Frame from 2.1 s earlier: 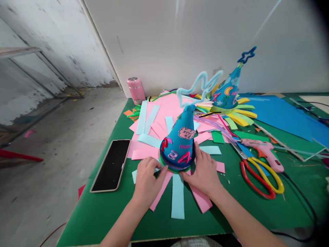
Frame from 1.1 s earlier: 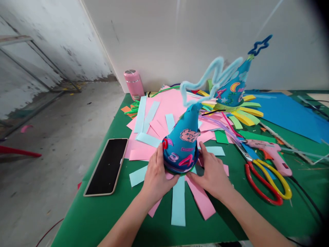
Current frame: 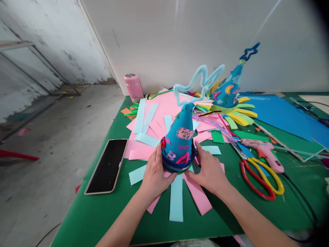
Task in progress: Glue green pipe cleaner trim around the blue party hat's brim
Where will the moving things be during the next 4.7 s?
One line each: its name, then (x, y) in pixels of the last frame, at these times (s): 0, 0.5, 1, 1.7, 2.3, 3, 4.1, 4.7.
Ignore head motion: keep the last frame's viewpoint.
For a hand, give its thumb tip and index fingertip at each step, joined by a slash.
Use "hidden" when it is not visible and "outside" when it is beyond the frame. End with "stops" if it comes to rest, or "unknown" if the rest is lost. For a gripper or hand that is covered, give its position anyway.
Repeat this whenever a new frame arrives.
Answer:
left hand: (174, 171)/(161, 142) (174, 171)/(162, 142) (174, 171)/(160, 142) (154, 170)/(158, 177) (173, 173)/(172, 179) (175, 173)/(173, 179) (185, 202)/(181, 183) (176, 192)/(178, 181)
right hand: (188, 169)/(195, 141) (188, 169)/(196, 141) (183, 169)/(195, 141) (184, 169)/(195, 141) (184, 168)/(195, 141) (183, 169)/(195, 142) (180, 169)/(194, 143) (180, 169)/(194, 142)

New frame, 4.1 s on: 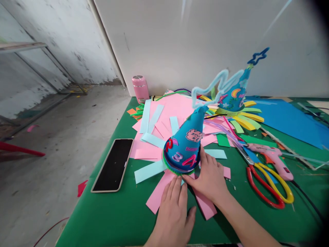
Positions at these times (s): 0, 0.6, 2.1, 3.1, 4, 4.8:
left hand: (190, 205)/(187, 185) (182, 194)/(183, 183) (153, 172)/(153, 187) (171, 170)/(162, 144) (148, 192)/(152, 201) outside
right hand: (185, 171)/(200, 145) (185, 171)/(200, 145) (186, 173)/(201, 143) (185, 170)/(198, 142) (238, 168)/(239, 152) outside

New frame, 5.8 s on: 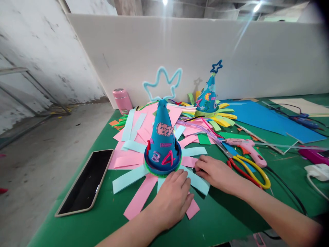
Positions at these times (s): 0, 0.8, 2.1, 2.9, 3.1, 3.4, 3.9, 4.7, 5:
tiny strip of pearl beads: hidden hidden hidden (197, 197) (191, 197) (189, 196) (183, 190) (179, 201) (180, 197)
left hand: (192, 194)/(193, 184) (193, 193)/(194, 184) (236, 191)/(230, 175) (193, 193)/(188, 214) (189, 190)/(189, 206) (191, 191)/(187, 206) (182, 187)/(180, 201) (180, 202)/(171, 221) (179, 204)/(167, 222)
right hand: (198, 172)/(198, 175) (202, 166)/(204, 171) (219, 192)/(224, 194) (208, 198)/(205, 204) (198, 203)/(196, 207) (189, 201)/(185, 201) (188, 191)/(182, 189) (185, 200)/(183, 203) (186, 197)/(188, 202)

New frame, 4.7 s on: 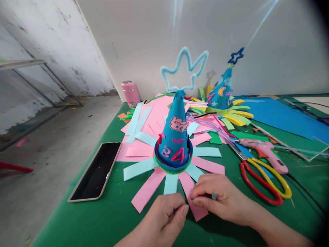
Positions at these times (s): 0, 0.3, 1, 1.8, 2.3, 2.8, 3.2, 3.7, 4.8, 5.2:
red and yellow handled scissors: (251, 168) (251, 168) (251, 168) (252, 166) (257, 169) (234, 203) (208, 199) (208, 201) (209, 201) (213, 197)
tiny strip of pearl beads: (188, 203) (189, 199) (191, 189) (186, 190) (183, 184) (177, 180) (172, 180) (172, 179) (174, 184) (175, 177)
left hand: (189, 204)/(179, 222) (188, 205)/(174, 224) (191, 189)/(192, 203) (184, 188)/(186, 199) (182, 183)/(184, 193) (174, 175)/(178, 184) (170, 174)/(174, 180) (171, 174)/(173, 183) (177, 182)/(179, 191) (172, 176)/(176, 183)
right hand: (194, 202)/(191, 204) (195, 199)/(196, 205) (193, 194)/(188, 192) (261, 172)/(260, 160) (271, 170)/(265, 167) (241, 232)/(229, 190) (214, 226)/(208, 186) (221, 229)/(205, 186) (213, 219)/(203, 192) (216, 219)/(210, 185)

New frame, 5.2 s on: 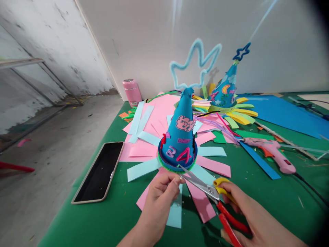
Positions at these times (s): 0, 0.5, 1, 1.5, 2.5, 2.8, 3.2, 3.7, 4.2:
tiny strip of pearl beads: (181, 178) (181, 180) (183, 184) (184, 184) (184, 185) (184, 181) (182, 184) (184, 186) (184, 186)
left hand: (179, 177)/(183, 183) (182, 178)/(186, 186) (184, 185)/(188, 190) (181, 186)/(186, 197) (182, 187)/(185, 199) (183, 185)/(187, 195) (184, 183)/(189, 187) (186, 185)/(191, 191) (185, 185)/(190, 195)
right hand: (224, 220)/(216, 185) (221, 218)/(214, 184) (225, 224)/(215, 189) (227, 221)/(218, 194) (231, 220)/(218, 194) (226, 211)/(219, 190) (225, 219)/(215, 188) (222, 216)/(215, 200) (224, 217)/(214, 199)

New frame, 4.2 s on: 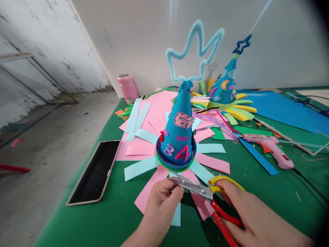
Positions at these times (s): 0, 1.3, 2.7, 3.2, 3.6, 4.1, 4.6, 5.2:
red and yellow handled scissors: (215, 197) (218, 192) (248, 170) stops
tiny strip of pearl beads: (182, 185) (185, 183) (187, 185) (185, 178) (184, 178) (183, 178) (181, 178) (180, 175)
left hand: (184, 184)/(189, 194) (186, 182)/(181, 183) (188, 186)/(188, 193) (187, 180)/(189, 188) (175, 174)/(176, 184) (173, 173)/(171, 181) (181, 178)/(182, 188) (181, 174)/(183, 187)
right hand: (224, 215)/(213, 197) (227, 205)/(220, 182) (252, 181)/(252, 164) (182, 200)/(185, 198) (178, 208)/(179, 214) (173, 209)/(164, 192) (185, 181)/(176, 177) (184, 179)/(179, 176)

